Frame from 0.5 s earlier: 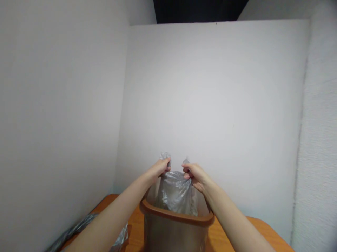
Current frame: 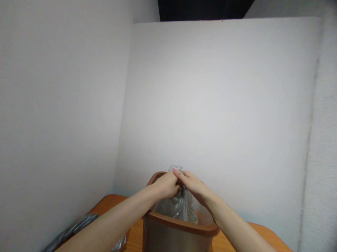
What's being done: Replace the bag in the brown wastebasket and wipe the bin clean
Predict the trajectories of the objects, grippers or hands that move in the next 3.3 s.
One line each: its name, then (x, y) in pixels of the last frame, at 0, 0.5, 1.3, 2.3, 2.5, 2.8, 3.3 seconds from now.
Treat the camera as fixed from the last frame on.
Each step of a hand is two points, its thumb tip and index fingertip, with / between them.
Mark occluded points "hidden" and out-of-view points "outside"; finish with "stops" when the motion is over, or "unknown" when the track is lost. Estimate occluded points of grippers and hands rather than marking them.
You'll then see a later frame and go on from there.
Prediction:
clear bag filled with trash: (178, 204) (178, 202) (176, 204) (177, 209) (176, 212) (176, 195) (235, 165)
left hand: (183, 188)/(185, 184) (185, 189)/(183, 194) (179, 168)/(183, 185) (178, 165)/(176, 169) (180, 168)/(180, 171) (156, 175)/(153, 170) unknown
right hand: (174, 170)/(171, 178) (184, 166)/(181, 173) (181, 182)/(180, 190) (189, 196)/(189, 203) (170, 186)/(171, 193) (177, 147)/(178, 151) (251, 102)/(246, 107)

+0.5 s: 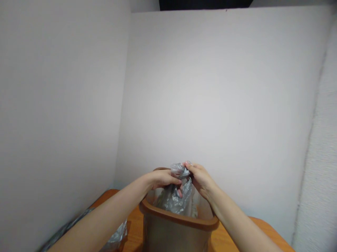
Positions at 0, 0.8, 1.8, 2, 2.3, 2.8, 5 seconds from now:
clear bag filled with trash: (178, 197) (176, 199) (177, 203) (177, 205) (177, 189) (236, 161) outside
left hand: (185, 185)/(183, 189) (179, 164)/(183, 181) (178, 161)/(176, 164) (180, 164)/(180, 167) (156, 170)/(153, 165) unknown
right hand: (184, 162)/(181, 168) (181, 178)/(180, 185) (189, 191)/(189, 198) (170, 182)/(171, 189) (177, 143)/(178, 147) (255, 97)/(249, 102) (226, 225)/(222, 205)

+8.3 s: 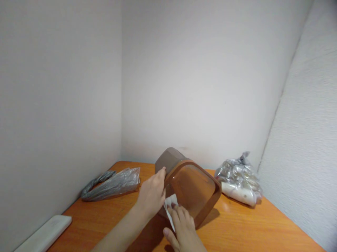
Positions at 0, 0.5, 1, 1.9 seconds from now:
brown wastebasket: (187, 186) (192, 193) (189, 187) (188, 190)
white paper wipe: (171, 207) (172, 216) (170, 202) (187, 213)
left hand: (160, 187)/(167, 170) (182, 178)/(187, 170) (163, 187)/(178, 169) (165, 186)/(169, 166)
right hand: (164, 231)/(167, 210) (175, 222)/(168, 206) (164, 224)/(161, 201) (183, 236)/(177, 214)

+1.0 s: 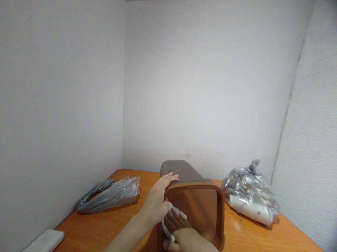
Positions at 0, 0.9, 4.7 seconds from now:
brown wastebasket: (192, 203) (191, 206) (191, 217)
white paper wipe: (172, 218) (191, 233) (222, 208)
left hand: (163, 201)/(179, 180) (166, 200)/(170, 177) (184, 192)/(189, 187)
right hand: (165, 245)/(162, 216) outside/(180, 233) (221, 236)/(212, 207)

